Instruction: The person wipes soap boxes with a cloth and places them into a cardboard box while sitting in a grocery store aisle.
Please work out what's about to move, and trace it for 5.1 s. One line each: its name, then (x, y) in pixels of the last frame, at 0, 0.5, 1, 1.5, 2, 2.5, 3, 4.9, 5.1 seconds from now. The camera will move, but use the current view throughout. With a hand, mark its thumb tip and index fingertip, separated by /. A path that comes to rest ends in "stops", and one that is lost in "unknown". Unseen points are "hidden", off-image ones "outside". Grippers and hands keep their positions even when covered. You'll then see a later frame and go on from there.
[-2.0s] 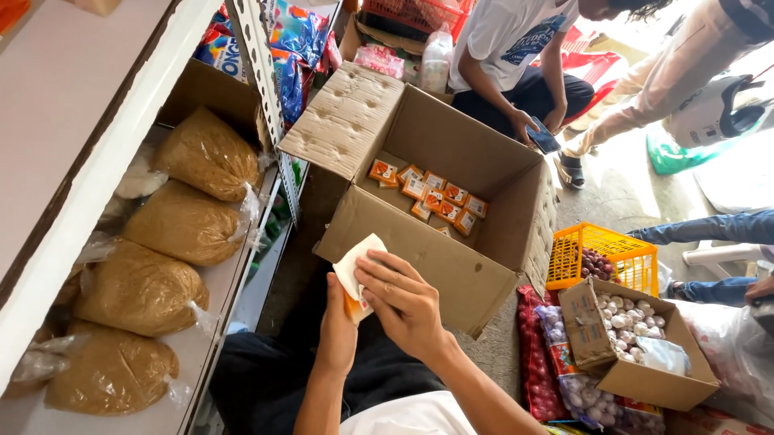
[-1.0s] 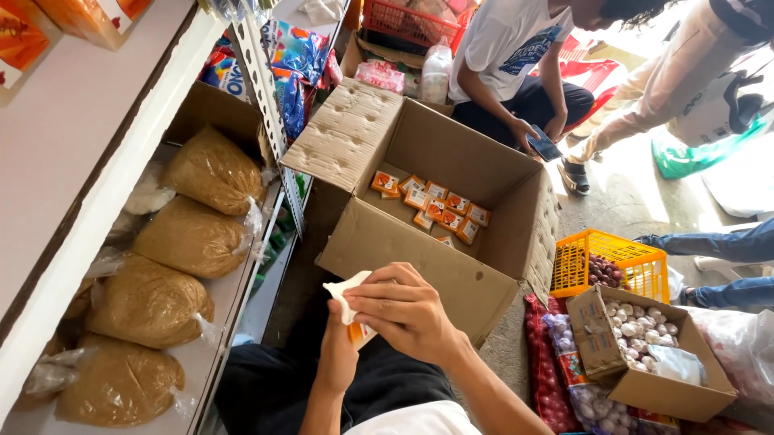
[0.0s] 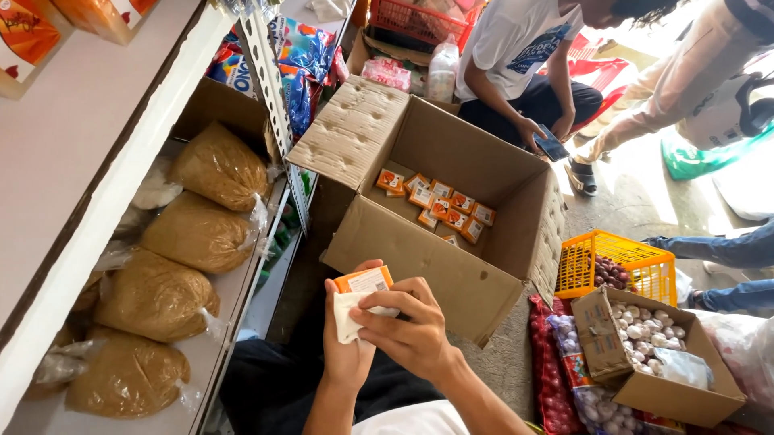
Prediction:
white wiping cloth: (348, 317) (403, 261) (418, 261) (369, 309) (371, 303) (370, 299) (350, 323) (326, 335) (330, 325)
orange soap box: (365, 291) (380, 304) (387, 305) (351, 246) (393, 192) (400, 211) stops
left hand: (325, 287)/(376, 266) (343, 289)/(383, 269) (367, 268)/(384, 272) (362, 220)/(358, 207) (426, 203)/(391, 157) (381, 227)/(368, 206) (312, 282)/(292, 254) outside outside
right hand: (361, 335)/(355, 318) (418, 288)/(407, 277) (420, 280)/(415, 283) (373, 304)/(371, 310) (381, 301)/(381, 309) (377, 295)/(377, 305) (358, 319)/(360, 331) (346, 325)/(343, 317) (350, 319)/(344, 304)

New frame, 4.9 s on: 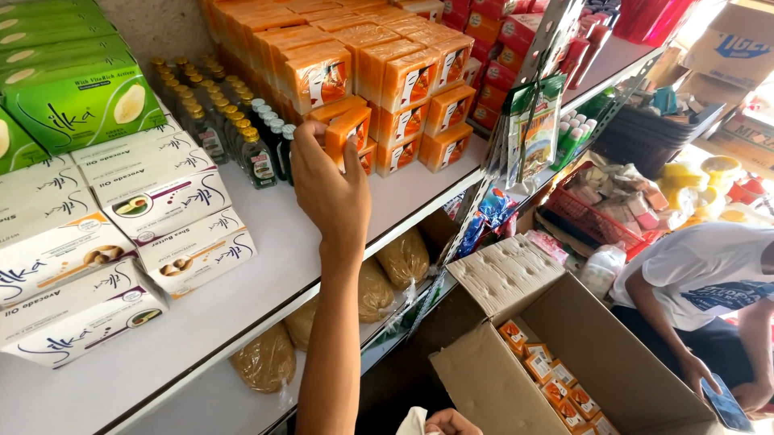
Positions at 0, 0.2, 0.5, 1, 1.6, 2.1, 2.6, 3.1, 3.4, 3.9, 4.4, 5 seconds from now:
white wiping cloth: (414, 423) (418, 419) (502, 385) (496, 415) (504, 434) outside (525, 424) (522, 420) (543, 409) (521, 424) (524, 425) (539, 427)
orange soap box: (347, 130) (367, 160) (453, 375) (484, 414) (494, 431) (513, 427) (531, 431) outside outside outside outside (520, 428)
left hand: (351, 143)/(326, 130) (381, 182)/(357, 170) (440, 366)/(446, 359) (482, 397)/(511, 399) (490, 412)/(524, 423) (502, 406)/(533, 411) (520, 401)/outside (525, 412)/(554, 416) (516, 404)/(537, 405) outside/(532, 393) outside/(532, 374) (524, 433)/(529, 411)
right hand: (435, 425)/(434, 417) (437, 425)/(437, 408) (514, 399)/(516, 392) outside/(500, 410) outside/(508, 430) outside/(521, 426) outside/(532, 410) outside/(529, 410) outside/(553, 405) outside/(522, 420) outside/(529, 422) outside

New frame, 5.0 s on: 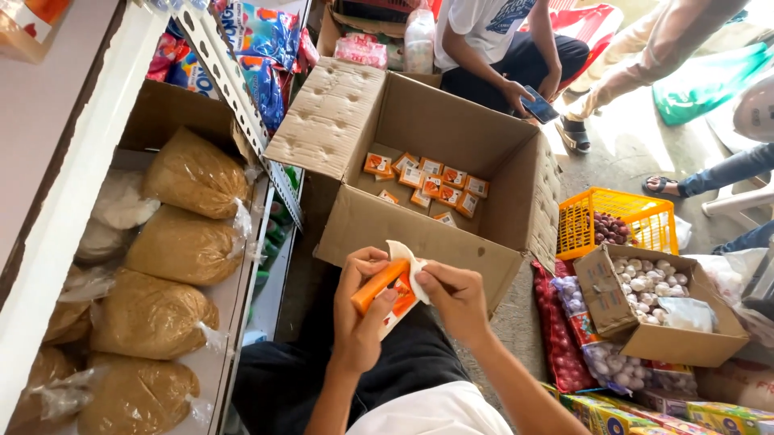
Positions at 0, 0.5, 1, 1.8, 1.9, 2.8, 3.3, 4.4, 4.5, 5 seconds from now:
white wiping cloth: (409, 265) (404, 267) (391, 285) (350, 290) (349, 288) (335, 288) (347, 251) (379, 289) (381, 287) (385, 279)
orange soap box: (386, 295) (380, 295) (356, 273) (335, 279) (332, 288) (345, 309) (335, 296) (364, 244) (361, 232) (411, 173)
left hand: (391, 298)/(387, 272) (386, 302)/(384, 275) (372, 274)/(346, 250) (327, 279)/(354, 259) (298, 281)/(350, 268) (323, 292)/(352, 291) (319, 285)/(340, 285) (380, 244)/(367, 231) (373, 231)/(362, 225) (411, 168)/(394, 160)
right hand: (421, 278)/(413, 276) (416, 280)/(405, 262) (396, 287)/(392, 267) (355, 316)/(343, 286) (356, 313)/(345, 277) (350, 308)/(339, 284) (359, 275)/(357, 269) (381, 285)/(385, 305) (388, 284)/(386, 300) (395, 278)/(389, 290)

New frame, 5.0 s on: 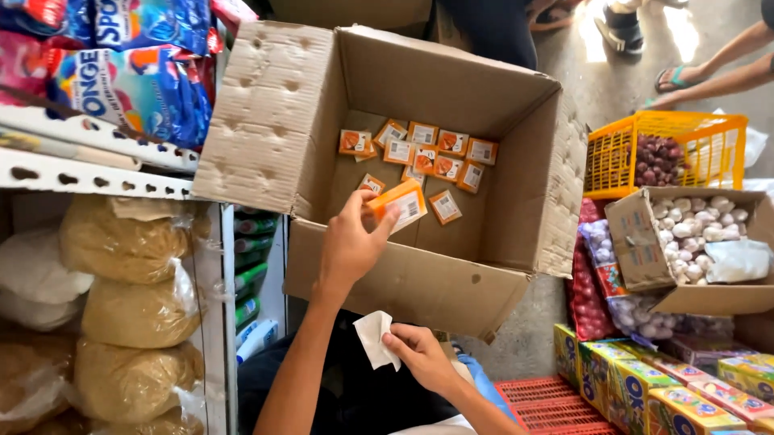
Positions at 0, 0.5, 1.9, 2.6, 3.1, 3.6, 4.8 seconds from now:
white wiping cloth: (376, 338) (379, 316) hidden hidden (278, 352) (290, 378) outside
orange soap box: (399, 207) (371, 170) stops
orange soap box: hidden hidden hidden hidden hidden outside (303, 390)
left hand: (396, 214)/(375, 198) (394, 259)/(367, 227) unknown
right hand: (386, 339)/(381, 350) (389, 317)/(384, 327) unknown

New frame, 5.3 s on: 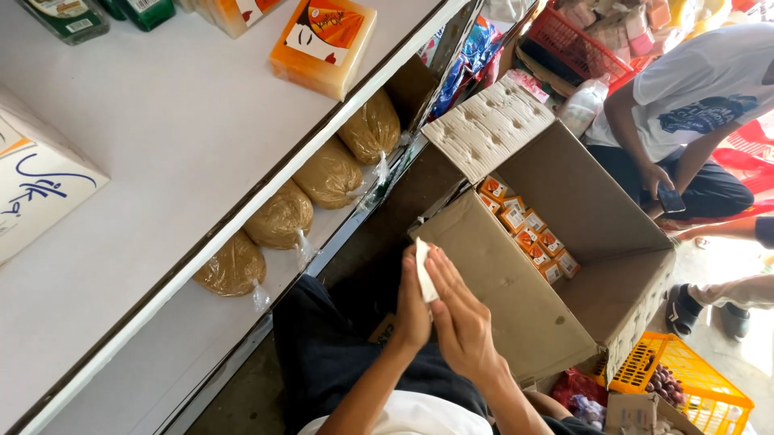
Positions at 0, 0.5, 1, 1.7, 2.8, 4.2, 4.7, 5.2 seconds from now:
white wiping cloth: (424, 271) (406, 292) (440, 266) (465, 271) (403, 280) (366, 283) (427, 272) (434, 295)
orange soap box: (431, 258) (423, 256) (423, 261) (457, 250) (399, 255) (386, 316) (396, 262) (405, 268)
left hand: (401, 265)/(432, 245) (387, 249)/(426, 242) (401, 241)/(444, 235) (427, 232)/(476, 240) (374, 243)/(416, 244) (387, 285)/(381, 246) (394, 247)/(388, 262) (409, 260)/(402, 259)
right hand: (431, 304)/(427, 264) (420, 316)/(412, 278) (443, 295)/(444, 255) (470, 304)/(470, 266) (397, 343)/(409, 267) (377, 301)/(370, 283) (430, 285)/(430, 268) (441, 295)/(441, 275)

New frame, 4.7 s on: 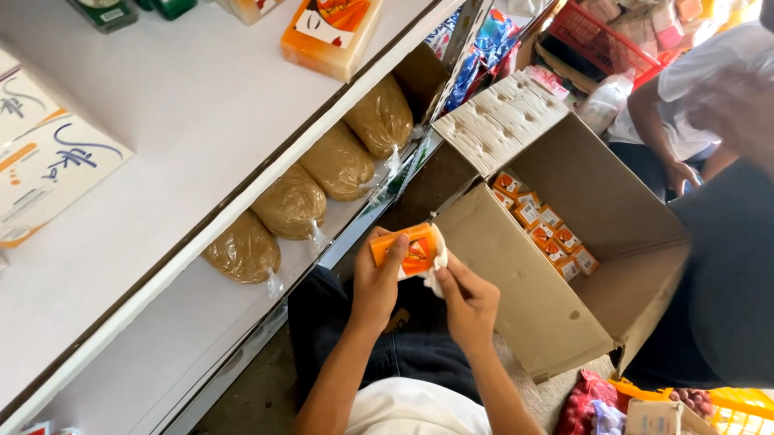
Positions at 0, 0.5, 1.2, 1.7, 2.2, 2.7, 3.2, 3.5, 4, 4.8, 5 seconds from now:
white wiping cloth: (437, 262) (443, 284) (432, 288) (430, 270) (435, 266) (481, 276) (458, 305) (482, 286) (489, 279) (480, 283) (430, 286)
orange soap box: (405, 250) (410, 259) (411, 266) (433, 253) (410, 270) (441, 283) (468, 267) (515, 247) (516, 254) (516, 254) hidden
left hand: (404, 235)/(398, 250) (418, 248)/(412, 248) (420, 250)/(431, 235) (412, 248)/(442, 255) (407, 247)/(444, 244) (474, 261)/(474, 265) (510, 230)/(503, 223) (555, 201)/(551, 193) (543, 229)/(524, 231) (509, 203)/(507, 185) (446, 131)/(430, 117)
right hand: (440, 275)/(440, 259) (451, 285)/(450, 264) (435, 300)/(437, 272) (431, 296)/(432, 252) (439, 289)/(439, 246) (485, 285)/(478, 259) (469, 310)/(461, 304) (494, 294)/(487, 289) (501, 286)/(496, 295) (497, 286)/(484, 284) (443, 282)/(440, 282)

